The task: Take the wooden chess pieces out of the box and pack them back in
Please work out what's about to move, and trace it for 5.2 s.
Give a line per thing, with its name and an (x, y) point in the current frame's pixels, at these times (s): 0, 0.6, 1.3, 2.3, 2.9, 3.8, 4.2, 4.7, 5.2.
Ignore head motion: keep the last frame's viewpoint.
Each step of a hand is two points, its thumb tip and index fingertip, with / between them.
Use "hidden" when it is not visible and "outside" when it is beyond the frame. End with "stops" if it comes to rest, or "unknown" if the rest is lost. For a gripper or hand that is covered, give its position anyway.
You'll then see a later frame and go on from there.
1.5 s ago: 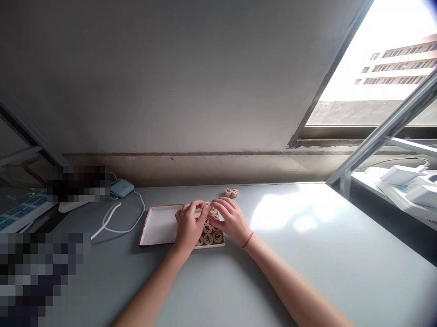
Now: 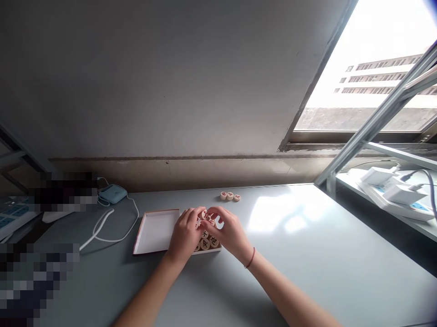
round wooden chess piece, red character: (204, 215) (239, 195) stops
round wooden chess piece, red character: hidden hidden hidden hidden (208, 211) (243, 198) stops
round wooden chess piece, red character: hidden hidden hidden hidden (203, 215) (200, 209) (202, 217) (245, 194) (243, 196)
left hand: (202, 218)/(206, 211) (206, 221)/(210, 208) (204, 219)/(209, 211) (205, 215)/(204, 221) (206, 212)/(208, 210) (203, 214)/(201, 206) (202, 219)/(206, 212) (184, 211)/(184, 208) (177, 217)/(179, 213)
right hand: (205, 221)/(206, 216) (240, 199)/(238, 197) (240, 200)/(236, 198) (213, 216)/(210, 218) (211, 215)/(207, 208) (244, 201)/(242, 199) (206, 219)/(206, 216) (242, 195)/(242, 193) (244, 199)/(243, 198)

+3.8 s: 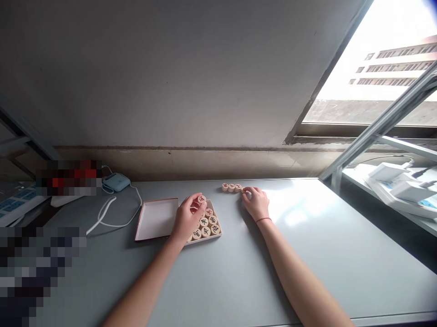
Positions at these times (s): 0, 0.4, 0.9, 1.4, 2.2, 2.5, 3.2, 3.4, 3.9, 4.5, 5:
round wooden chess piece, red character: (201, 199) (203, 207) (246, 186) stops
round wooden chess piece, red character: hidden hidden hidden hidden hidden hidden hidden hidden hidden (211, 207) (226, 192)
left hand: (204, 204)/(202, 196) (203, 209)/(207, 203) (185, 201)/(185, 198) (178, 207)/(181, 203) (188, 212)/(184, 224) (187, 213)/(184, 219) (188, 203)/(190, 209) (184, 209)/(185, 214) (186, 214)/(187, 218) (191, 202)/(191, 205) (191, 205)/(192, 210)
right hand: (245, 193)/(243, 192) (207, 209)/(207, 206) (243, 187)/(243, 186) (245, 192)/(244, 190) (210, 206)/(213, 216) (211, 205)/(212, 214) (227, 198)/(226, 200) (229, 197)/(228, 201) (227, 197)/(225, 195) (213, 209)/(208, 207) (224, 195)/(224, 196)

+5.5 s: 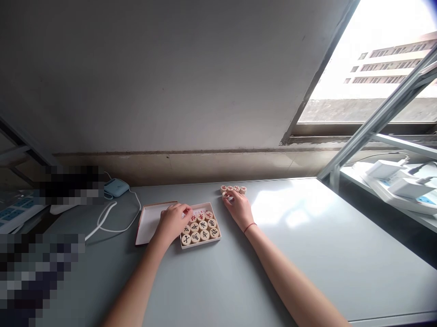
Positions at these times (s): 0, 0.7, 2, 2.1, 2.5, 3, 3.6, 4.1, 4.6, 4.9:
round wooden chess piece, red character: hidden hidden hidden hidden hidden (208, 206) (232, 194) stops
left hand: (190, 210)/(191, 214) (193, 216)/(191, 224) (192, 214)/(194, 217) (192, 214)/(194, 220) (193, 215)/(193, 221) (201, 206)/(200, 209) (198, 209)/(200, 212) (198, 211)/(200, 214) (196, 211)/(199, 213) (199, 215)/(199, 222)
right hand: (227, 198)/(225, 197) (225, 198)/(222, 194) (233, 198)/(229, 198) (234, 198)/(229, 198) (228, 198)/(224, 196) (211, 209)/(209, 202) (233, 197)/(233, 192) (228, 198)/(230, 191) (232, 197)/(232, 194) (211, 209)/(211, 207)

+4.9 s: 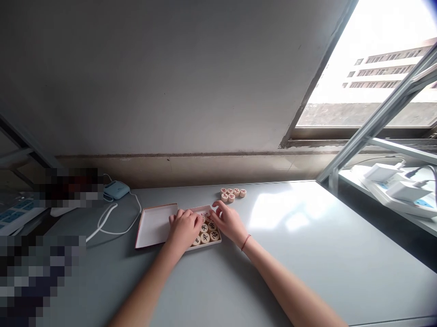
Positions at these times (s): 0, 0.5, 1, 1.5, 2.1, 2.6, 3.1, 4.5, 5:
round wooden chess piece, red character: hidden hidden (209, 210) (239, 200) stops
round wooden chess piece, red character: hidden hidden (201, 210) (198, 207) (201, 210) (213, 206) (238, 196) stops
left hand: (200, 218)/(200, 225) (202, 218)/(200, 224) (204, 208)/(205, 212) (200, 207)/(200, 206) (203, 210)/(203, 207) (206, 208)/(205, 207) (204, 210)/(205, 207) (212, 218)/(211, 218) (200, 204)/(200, 200)
right hand: (212, 211)/(212, 210) (232, 205)/(231, 209) (208, 218)/(205, 210) (242, 203)/(241, 205) (243, 204)/(237, 200) (216, 210)/(213, 207) (240, 200)/(238, 198) (222, 210)/(219, 214) (222, 202)/(218, 199)

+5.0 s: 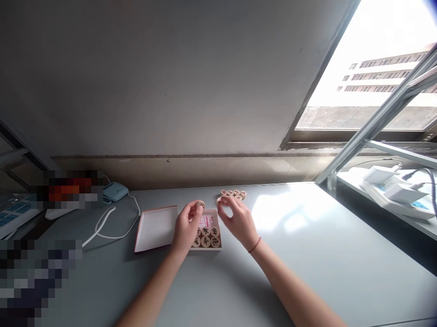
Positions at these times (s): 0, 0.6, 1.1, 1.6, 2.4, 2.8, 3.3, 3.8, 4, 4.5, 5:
round wooden chess piece, red character: (220, 201) (246, 201) (245, 200) hidden hidden (245, 202) stops
round wooden chess piece, red character: (201, 205) (197, 204) (201, 207) (235, 196) (246, 199) stops
round wooden chess piece, black character: hidden hidden hidden hidden (189, 230) (189, 230) (190, 231) (191, 231) (191, 231) (208, 217) (226, 213)
round wooden chess piece, black character: hidden hidden hidden hidden hidden hidden hidden hidden hidden (202, 212) (193, 207)
left hand: (201, 206)/(201, 202) (200, 208)/(196, 198) (204, 211)/(202, 203) (206, 218)/(207, 210) (183, 214)/(187, 210) (184, 214)/(186, 209) (194, 225)/(191, 232) (193, 228)/(192, 233) (193, 228)/(192, 231) (204, 210)/(204, 212) (198, 210)/(194, 202)
right hand: (223, 205)/(219, 201) (247, 203)/(245, 204) (244, 198)/(242, 195) (233, 197)/(232, 195) (248, 202)/(247, 200) (216, 211)/(217, 219) (214, 215)/(214, 220) (215, 215)/(215, 220) (215, 214)/(214, 218) (207, 223)/(204, 214) (228, 216)/(228, 213)

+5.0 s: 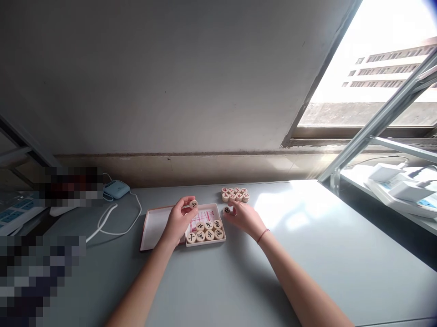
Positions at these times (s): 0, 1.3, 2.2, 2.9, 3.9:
round wooden chess piece, black character: (193, 204) (227, 204) stops
round wooden chess piece, black character: (199, 228) hidden hidden hidden (234, 213)
left hand: (198, 208)/(194, 199) (205, 216)/(208, 204) (205, 216)/(208, 206) (200, 223)/(198, 232) (201, 208)/(198, 200)
right hand: (228, 213)/(229, 210) (229, 207)/(230, 210) (231, 209)/(228, 206) (217, 215)/(217, 213) (237, 212)/(235, 215)

